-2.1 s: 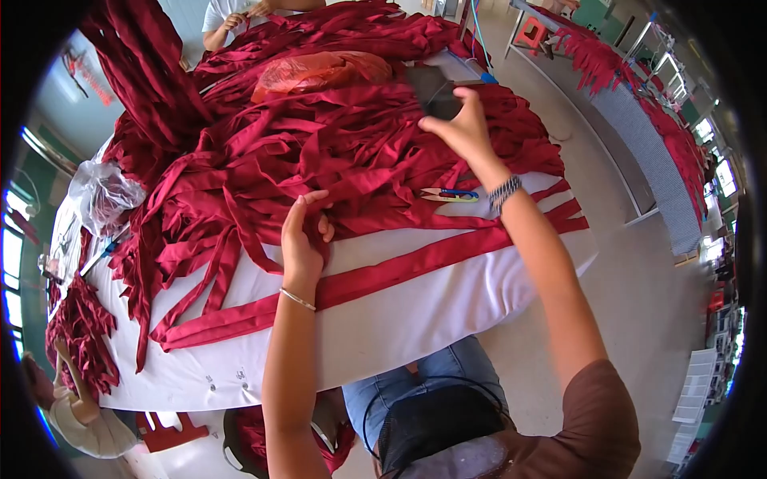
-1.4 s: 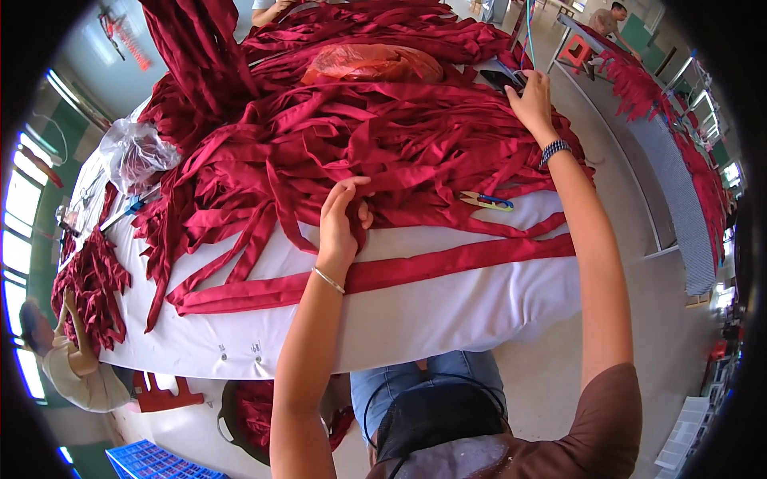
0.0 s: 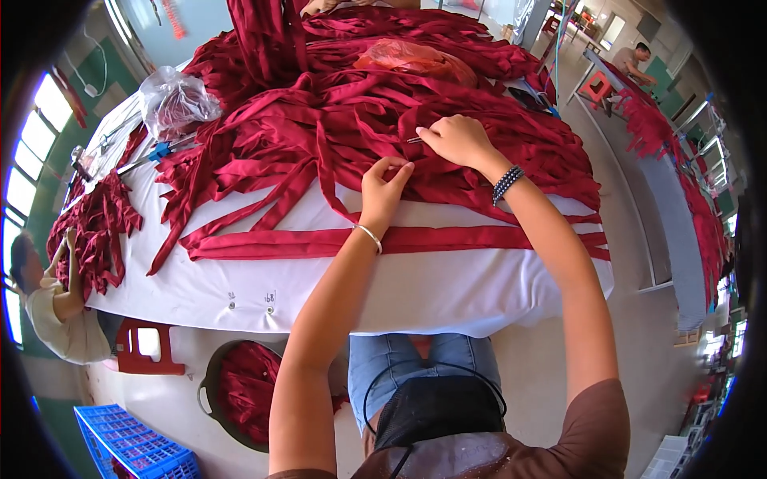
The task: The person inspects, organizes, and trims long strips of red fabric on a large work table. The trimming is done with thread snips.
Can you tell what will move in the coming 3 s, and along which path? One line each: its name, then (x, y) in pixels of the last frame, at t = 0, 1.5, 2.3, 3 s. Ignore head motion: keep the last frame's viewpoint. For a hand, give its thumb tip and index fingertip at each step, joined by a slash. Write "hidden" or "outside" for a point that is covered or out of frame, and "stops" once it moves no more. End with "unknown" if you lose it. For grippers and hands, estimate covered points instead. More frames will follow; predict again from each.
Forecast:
blue and yellow thread snips: (419, 139) (552, 327) (538, 317) (553, 281)
long red fabric strip: (416, 156) (516, 328) (498, 324) (526, 288)
left hand: (411, 164)/(408, 164) (311, 394)/(295, 388) (332, 387)/(327, 377) (261, 365)/(257, 363)
right hand: (421, 131)/(439, 144) (538, 318)/(541, 315) (517, 312)/(528, 308) (556, 279)/(561, 273)

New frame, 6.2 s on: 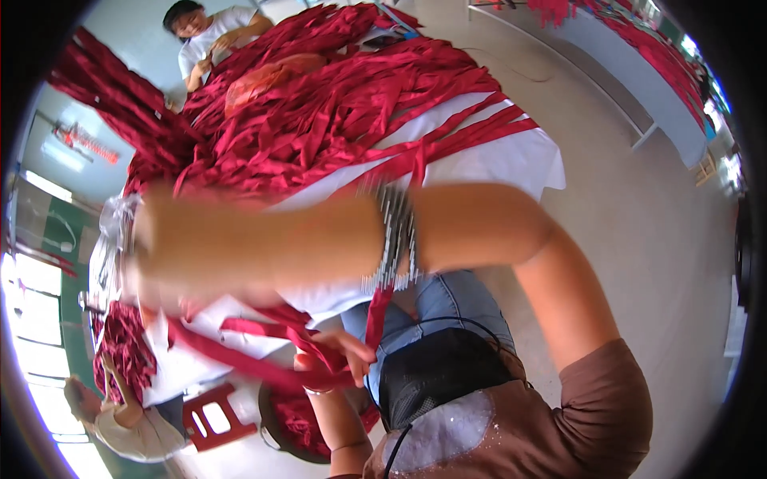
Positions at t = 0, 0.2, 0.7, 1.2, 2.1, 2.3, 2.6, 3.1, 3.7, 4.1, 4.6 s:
blue and yellow thread snips: hidden hidden (397, 60) (349, 384) (342, 256) (348, 250) (360, 237) (435, 213) (407, 208) (406, 205) (354, 167)
long red fabric strip: (204, 345) (219, 218) (290, 310) (335, 414) (387, 448) outside (281, 430) (320, 384) hidden hidden hidden
long red fabric strip: hidden hidden hidden hidden hidden hidden hidden hidden hidden (258, 109) (303, 182)
left hand: (285, 361)/(353, 344) (264, 383)/(287, 344) (292, 459)/(274, 438) (396, 438)/(365, 416) (382, 466)/(393, 464) outside (266, 428)/(269, 423) (300, 373)/(299, 382) (246, 185)/(234, 177) (239, 130)/(235, 131) (281, 196)/(276, 192)
right hand: (147, 302)/(168, 309) (149, 146)/(159, 171) (390, 76)/(381, 93) (357, 387)/(341, 383) (339, 278)/(342, 277) (344, 271)/(346, 272) (357, 253)/(359, 256) (418, 225)/(419, 231) (403, 210)/(400, 203) (400, 206)/(403, 204) (360, 160)/(372, 169)

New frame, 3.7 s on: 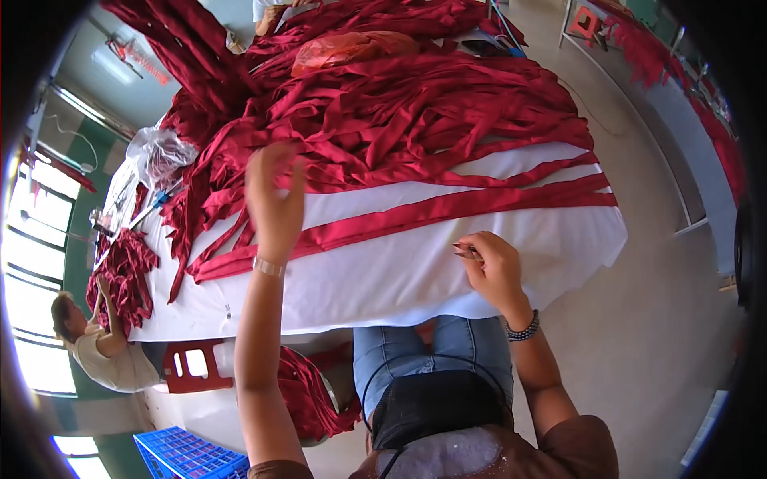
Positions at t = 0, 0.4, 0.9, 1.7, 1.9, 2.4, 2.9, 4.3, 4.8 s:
blue and yellow thread snips: (469, 251) (468, 247) (430, 192) (324, 137) (355, 166) (443, 271) (520, 300) (554, 196) (569, 224)
long red fabric strip: hidden (334, 82) (363, 182) (347, 181) (336, 186) (380, 254) (413, 301) (398, 234) (434, 242)
left hand: (297, 168)/(286, 156) (305, 100)/(300, 100) (334, 189)/(329, 183) (344, 193)/(342, 190) (340, 194)/(337, 189) (278, 131)/(304, 122) (179, 278)/(191, 264) (201, 279)/(197, 276) (199, 282)/(196, 282)
right hand: (463, 251)/(464, 244) (461, 246)/(465, 244) (442, 189)/(449, 200) (320, 138)/(353, 135) (345, 183)/(354, 167) (416, 289)/(420, 283) (492, 302)/(498, 296) (549, 197)/(545, 184) (562, 218)/(556, 207)

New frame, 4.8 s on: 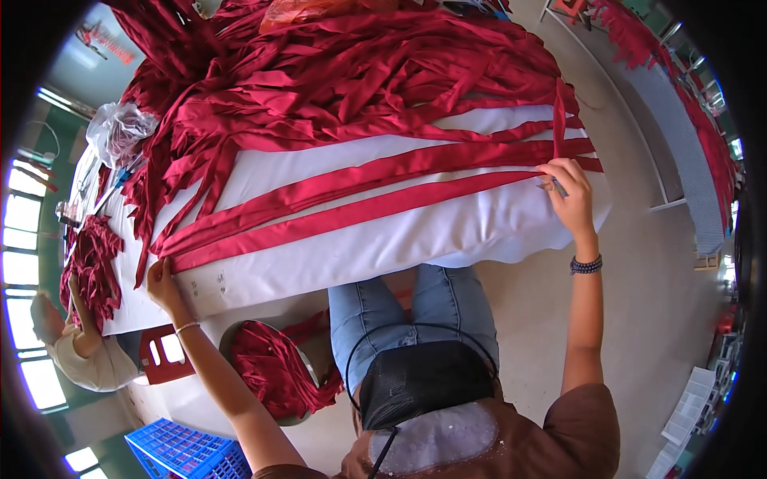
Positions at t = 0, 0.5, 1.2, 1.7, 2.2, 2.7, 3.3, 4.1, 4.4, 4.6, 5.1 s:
blue and yellow thread snips: (556, 186) (544, 186) (547, 185) (546, 184) (548, 186) (551, 187) (526, 339) (421, 338) (374, 334) (343, 330) (321, 404)
long red fabric strip: (413, 199) (396, 204) (429, 198) (414, 200) (408, 201) (413, 200) (439, 318) (532, 318) (358, 374) (331, 395) (315, 420)
left hand: (165, 258)/(163, 259) (153, 266)/(151, 266) outside outside outside outside (409, 261)/(406, 243) (418, 354)/(427, 348) (291, 427)/(299, 424) (302, 464)/(305, 460) (347, 432)/(321, 384)
right hand: (549, 179)/(544, 168) (540, 182)/(536, 169) (536, 186)/(539, 171) (539, 185)/(540, 171) (541, 186)/(540, 171) (543, 187)/(542, 171) (489, 350)/(483, 335) (686, 308)/(683, 284) (492, 301)/(496, 262) (344, 369)/(336, 360) (322, 408)/(310, 408)

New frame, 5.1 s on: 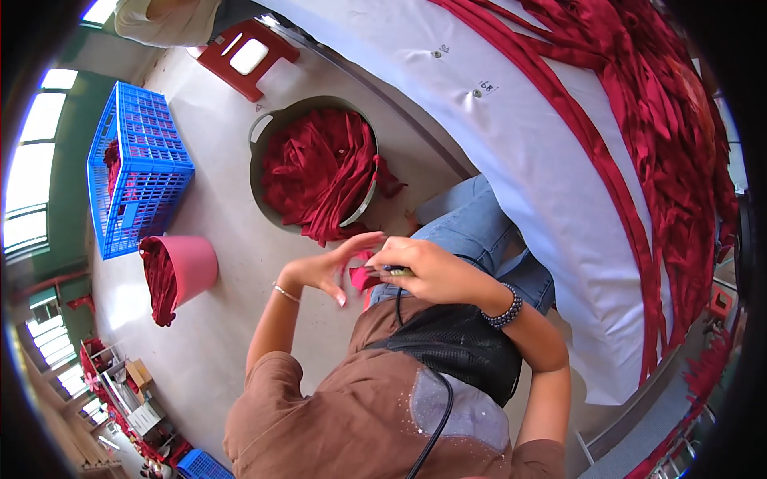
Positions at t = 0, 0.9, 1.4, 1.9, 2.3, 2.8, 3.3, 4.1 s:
blue and yellow thread snips: (391, 271) (590, 291) (610, 362) (602, 328) (602, 326) (603, 323) (614, 333) (631, 393)
long red fabric strip: (363, 275) (284, 158) (361, 155) hidden hidden hidden hidden hidden
long red fabric strip: hidden hidden hidden hidden (601, 83) (659, 145) (636, 285) (590, 269)
left hand: (350, 305)/(374, 240) (275, 141)/(279, 153) (372, 124)/(358, 127) (559, 57)/(567, 37) (601, 78)/(597, 65) unknown
right hand: (387, 274)/(374, 261) (566, 275)/(561, 272) (604, 339)/(598, 335) (614, 310)/(606, 311) (615, 308)/(605, 314) (617, 305)/(605, 313) (619, 302)/(648, 308) (617, 380)/(631, 394)

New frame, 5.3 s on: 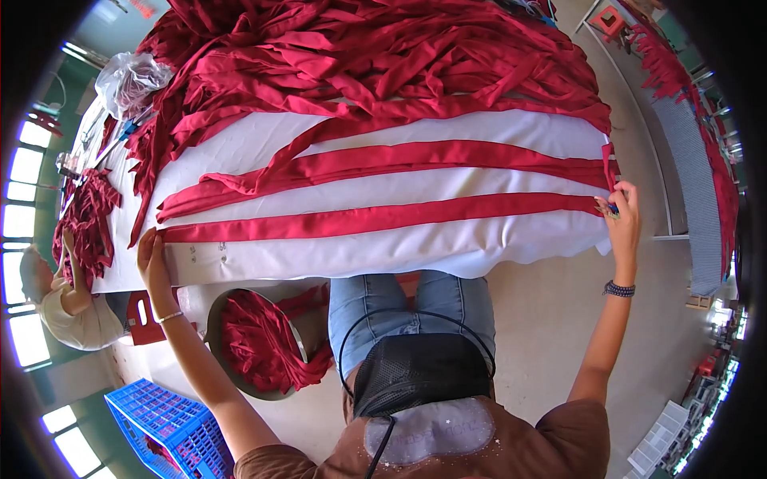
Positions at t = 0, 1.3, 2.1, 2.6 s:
blue and yellow thread snips: (611, 208) (501, 329) (447, 276) (462, 265)
long red fabric strip: (437, 211) (376, 368) outside (159, 456)
left hand: (156, 236)/(155, 228) (276, 414)/(289, 398) outside outside/(156, 475)
right hand: (603, 198)/(614, 201) (482, 350)/(478, 319) (421, 288)/(428, 280) (440, 276)/(445, 272)

